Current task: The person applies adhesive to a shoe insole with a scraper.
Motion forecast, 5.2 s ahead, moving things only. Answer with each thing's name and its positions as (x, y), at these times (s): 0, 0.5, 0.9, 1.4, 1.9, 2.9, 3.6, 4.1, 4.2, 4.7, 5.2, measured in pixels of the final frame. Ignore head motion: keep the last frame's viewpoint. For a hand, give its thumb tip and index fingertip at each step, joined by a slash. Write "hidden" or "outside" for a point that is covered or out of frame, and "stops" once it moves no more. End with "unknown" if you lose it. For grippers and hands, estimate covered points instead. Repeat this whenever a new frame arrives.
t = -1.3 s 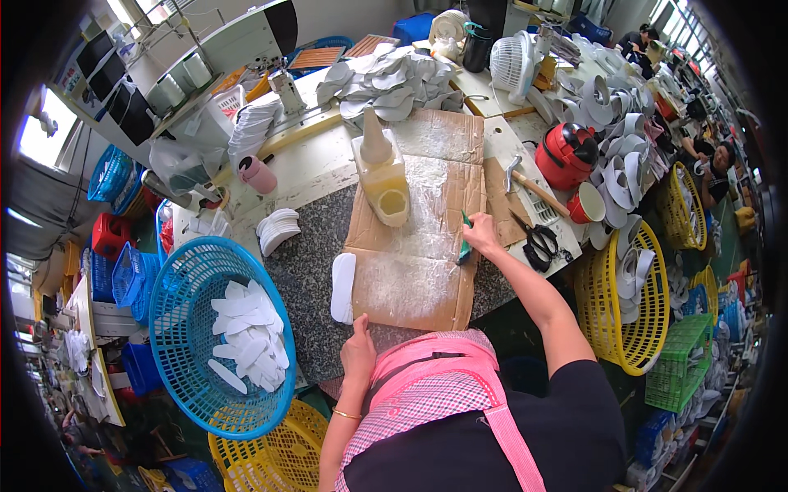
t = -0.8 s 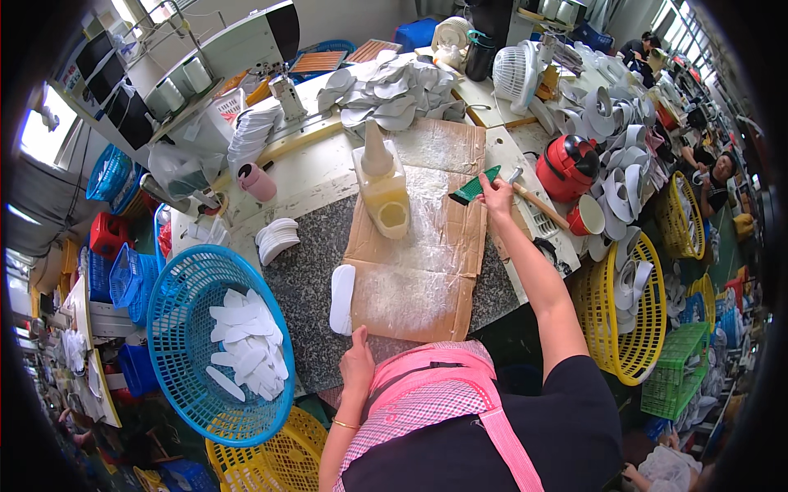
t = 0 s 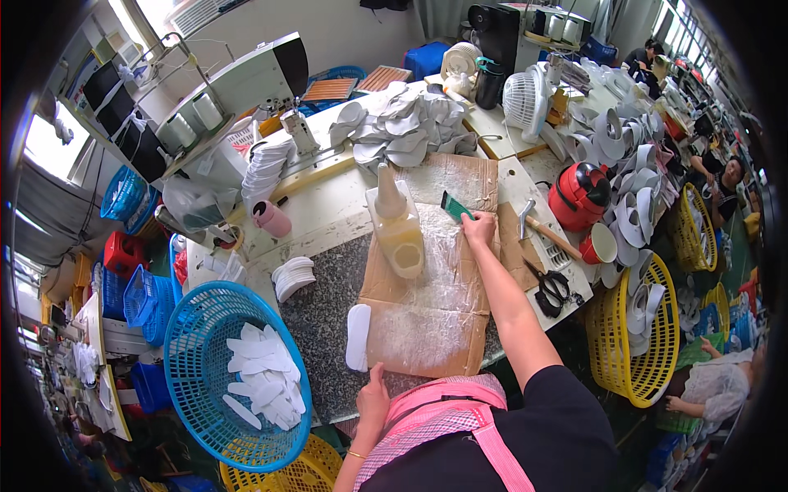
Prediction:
green scraper: (457, 209) (494, 277) (525, 290) (461, 221) (491, 299) (481, 288) (484, 289) (460, 291) (445, 286) (411, 245) (415, 253)
white shoe insole: (357, 337) (357, 337) (357, 337) (357, 337) (357, 337) (357, 337) (346, 332) (376, 332) (397, 335) (408, 334) (416, 337)
left hand: (383, 380)/(379, 363) (383, 380)/(380, 364) (378, 373)/(376, 361) (380, 377)/(376, 364) (378, 377)/(375, 365) (381, 372)/(370, 360) (341, 355)/(332, 351) (363, 355)/(361, 354) (381, 359)/(379, 352) (392, 358)/(389, 352) (397, 363)/(392, 356)
right hand: (465, 208)/(467, 214) (496, 291)/(506, 298) (521, 308)/(528, 314) (468, 222)/(465, 234) (498, 301)/(506, 312) (491, 299)/(480, 305) (493, 298)/(483, 302) (480, 298)/(478, 292) (465, 289)/(464, 282) (422, 249)/(419, 245) (424, 257)/(422, 254)

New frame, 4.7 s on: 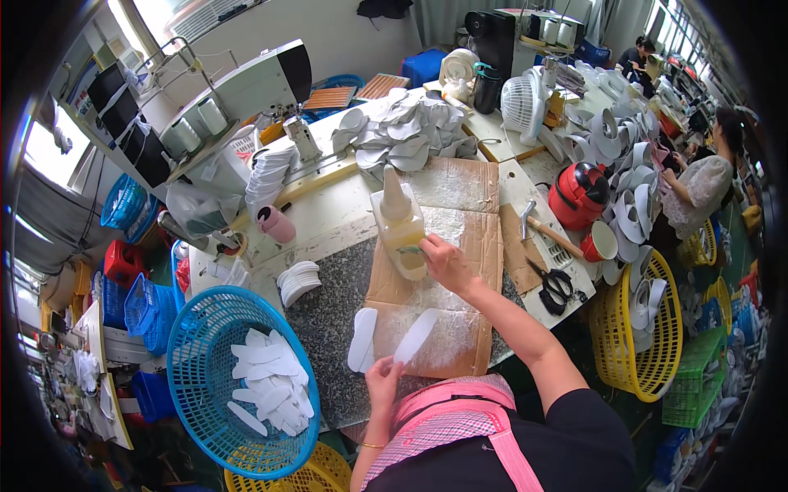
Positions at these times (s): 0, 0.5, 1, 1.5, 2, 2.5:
green scraper: (416, 247) (421, 256) (439, 317) (434, 328) (431, 263) (429, 358)
left hand: (400, 362)/(397, 356) (405, 366)/(399, 360) (390, 368)/(382, 361) (402, 358)/(377, 355) (405, 370)/(405, 369) (414, 375)/(412, 380)
right hand: (428, 252)/(424, 248) (429, 259)/(427, 256) (441, 329)/(439, 321) (452, 315)/(452, 309) (435, 269)/(435, 266) (439, 351)/(436, 345)

